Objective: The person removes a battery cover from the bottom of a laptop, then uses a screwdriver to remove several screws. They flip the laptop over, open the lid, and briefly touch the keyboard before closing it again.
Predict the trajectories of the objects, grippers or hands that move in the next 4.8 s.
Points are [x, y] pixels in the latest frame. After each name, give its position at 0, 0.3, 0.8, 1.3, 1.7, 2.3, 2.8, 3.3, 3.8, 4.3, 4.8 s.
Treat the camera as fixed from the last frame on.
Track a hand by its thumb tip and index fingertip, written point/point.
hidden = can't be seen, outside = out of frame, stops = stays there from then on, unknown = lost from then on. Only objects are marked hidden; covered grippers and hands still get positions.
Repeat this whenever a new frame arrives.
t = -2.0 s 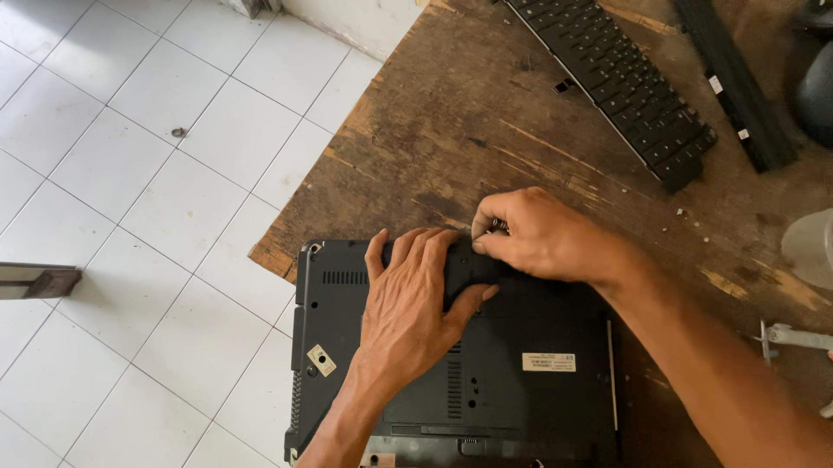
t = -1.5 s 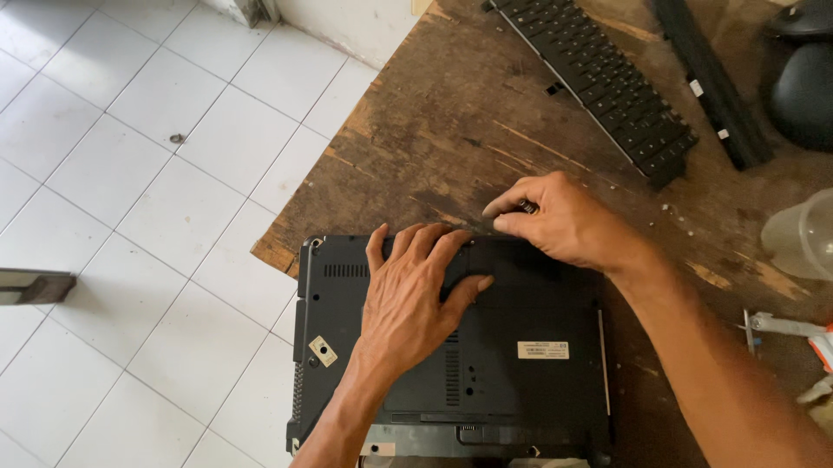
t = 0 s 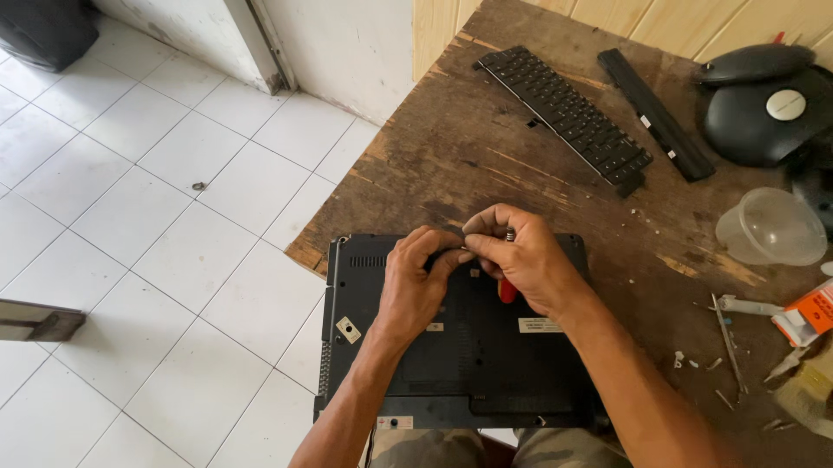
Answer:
red and yellow screwdriver: [508, 270] [522, 250] [505, 253] [496, 254] [511, 238] [509, 226] [505, 225] [494, 221] [484, 215] hidden hidden
left hand: [465, 249]/[466, 247] [451, 237]/[456, 237] [449, 241]/[461, 237] [459, 247]/[468, 243] [469, 255]/[476, 246] [490, 271]/[459, 200] stops
right hand: [463, 236]/[469, 229] [494, 238]/[488, 221] [489, 262]/[494, 230] [487, 259]/[480, 247] [497, 246]/[495, 228] [500, 231]/[500, 223] [495, 228]/[497, 222] [483, 226]/[483, 222] [481, 215]/[492, 223] [480, 214]/[491, 219] [470, 215]/[491, 215]

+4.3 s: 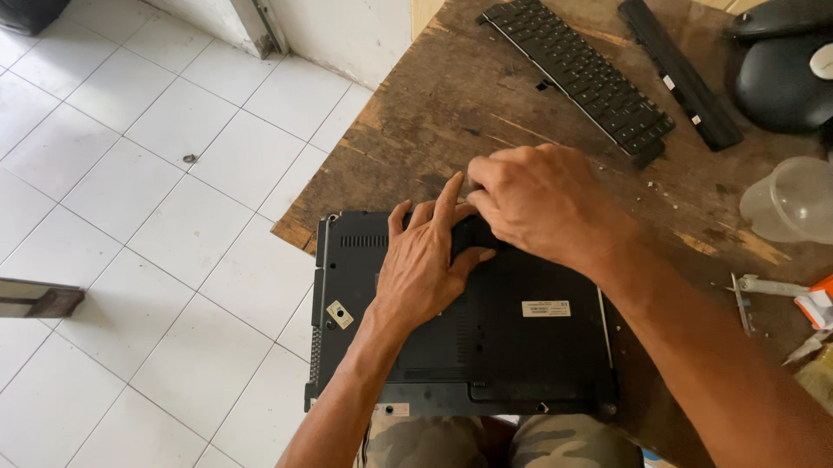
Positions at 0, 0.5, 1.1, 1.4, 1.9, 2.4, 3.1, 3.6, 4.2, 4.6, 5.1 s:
right hand: [482, 189]/[494, 194] [470, 191]/[493, 190] [480, 198]/[485, 177] [470, 198]/[473, 188] [466, 192]/[481, 173] [477, 202]/[480, 184] [469, 197]/[477, 176] [469, 191]/[485, 186] [463, 197]/[480, 182] [485, 194]/[507, 194] [478, 195]/[494, 190]

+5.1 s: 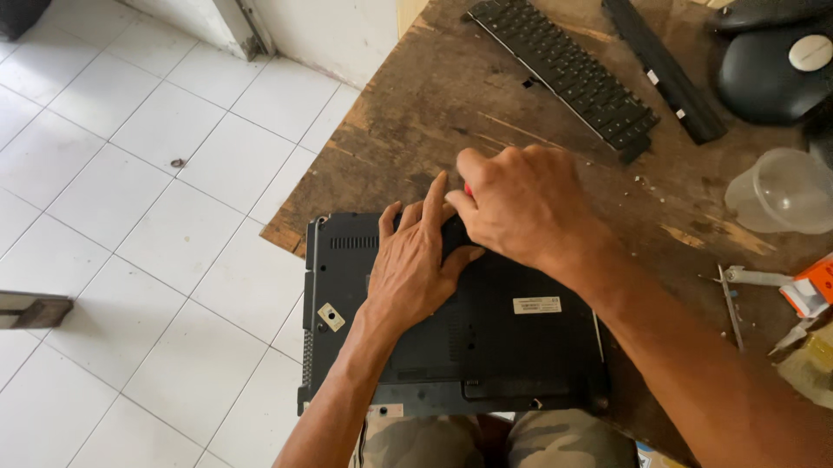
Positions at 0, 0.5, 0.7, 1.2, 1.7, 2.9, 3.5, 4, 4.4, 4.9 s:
red and yellow screwdriver: [469, 190] [499, 194] [495, 189] [506, 186] [502, 182] [684, 302] [673, 316] [664, 327] [634, 315] [639, 314]
left hand: [478, 249]/[443, 175] [481, 251]/[446, 177] [482, 251]/[446, 174] [481, 247]/[447, 174] [484, 249]/[449, 175] [539, 266]/[519, 208] [521, 315]/[514, 261] [312, 400]/[296, 354] [302, 418]/[296, 372] [324, 408]/[301, 358]
right hand: [467, 194]/[482, 188] [488, 197]/[507, 196] [488, 208]/[492, 183] [488, 198]/[511, 190] [479, 192]/[505, 190] [627, 286]/[637, 270] [615, 292]/[634, 270] [622, 285]/[632, 272] [620, 282]/[629, 272] [625, 279]/[633, 265]

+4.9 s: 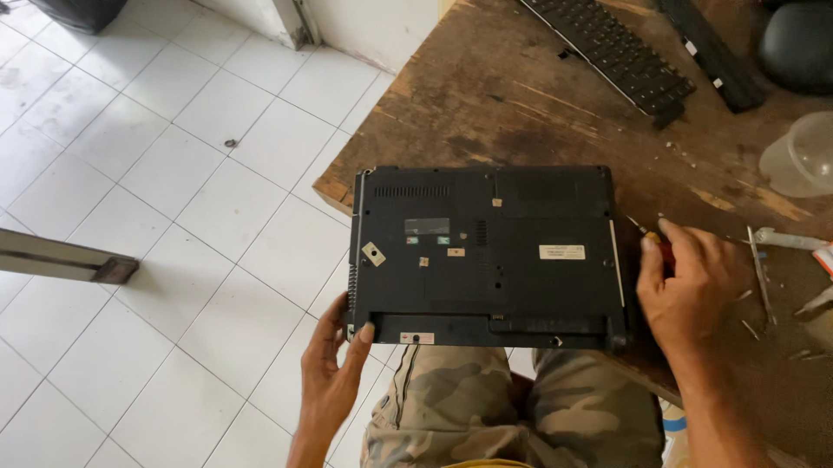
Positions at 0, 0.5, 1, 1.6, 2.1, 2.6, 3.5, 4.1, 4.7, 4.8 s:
black laptop: [485, 256] [483, 257] [492, 251] [526, 157] [535, 142] [510, 138] [512, 136] [505, 140] [517, 148] [517, 153]
red and yellow screwdriver: [657, 243] [675, 257] stops
left hand: [367, 328]/[347, 293] [386, 242]/[367, 245] [387, 246]/[357, 219] [391, 158]/[337, 122] [353, 57]/[371, 80] [388, 50]/[397, 70] [377, 51]/[393, 62] [357, 62]/[365, 71] [348, 76]/[369, 77] [346, 83]/[366, 78]
right hand: [651, 236]/[660, 222] [603, 236]/[626, 220] [619, 232]/[635, 217] [688, 172]/[735, 173] [696, 148]/[727, 127] [639, 108]/[663, 102] [648, 114]/[670, 102] [663, 125]/[679, 106] [673, 133]/[677, 106] [672, 129]/[682, 118]

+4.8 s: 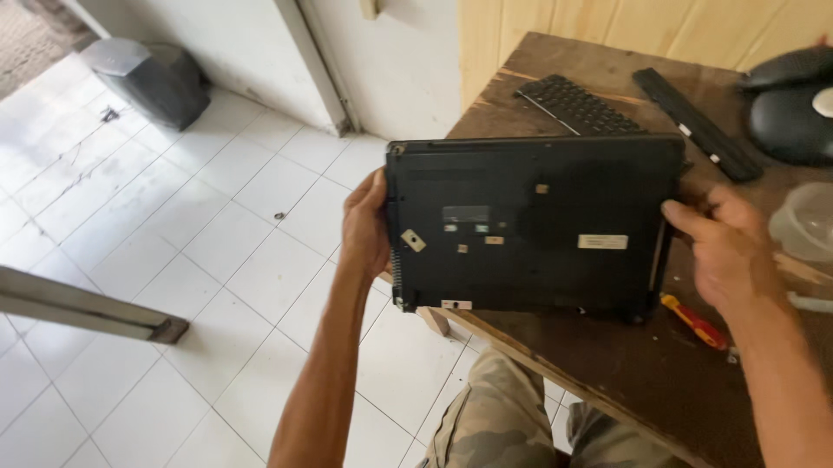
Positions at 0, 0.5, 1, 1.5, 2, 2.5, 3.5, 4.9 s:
black laptop: [528, 226] [529, 232] [531, 233] [522, 239] [522, 239] [519, 240] [515, 306] [520, 272]
left hand: [385, 173]/[401, 168] [380, 185]/[398, 171] [377, 191]/[392, 176] [366, 185]/[389, 183] [374, 171]/[391, 175] [405, 185]/[411, 157] [365, 207]/[379, 218] [402, 190]/[386, 165]
right hand: [666, 204]/[674, 195] [681, 208]/[688, 190] [683, 208]/[688, 187] [662, 208]/[680, 191] [691, 169]/[681, 162] [750, 172]/[741, 149] [682, 391]/[677, 357] [635, 356]/[637, 320]

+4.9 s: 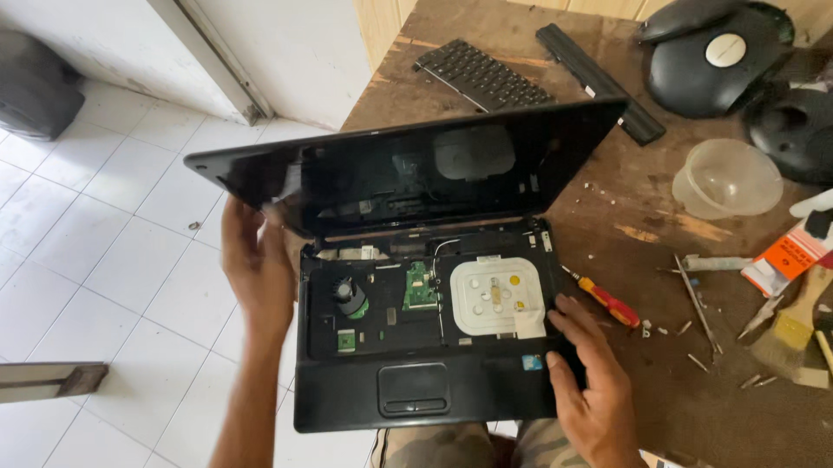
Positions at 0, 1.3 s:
detached black laptop keyboard: [492, 81] [508, 90]
left hand: [271, 212]/[246, 184] [450, 296]/[426, 249]
right hand: [555, 352]/[553, 313] [569, 133]/[574, 93]

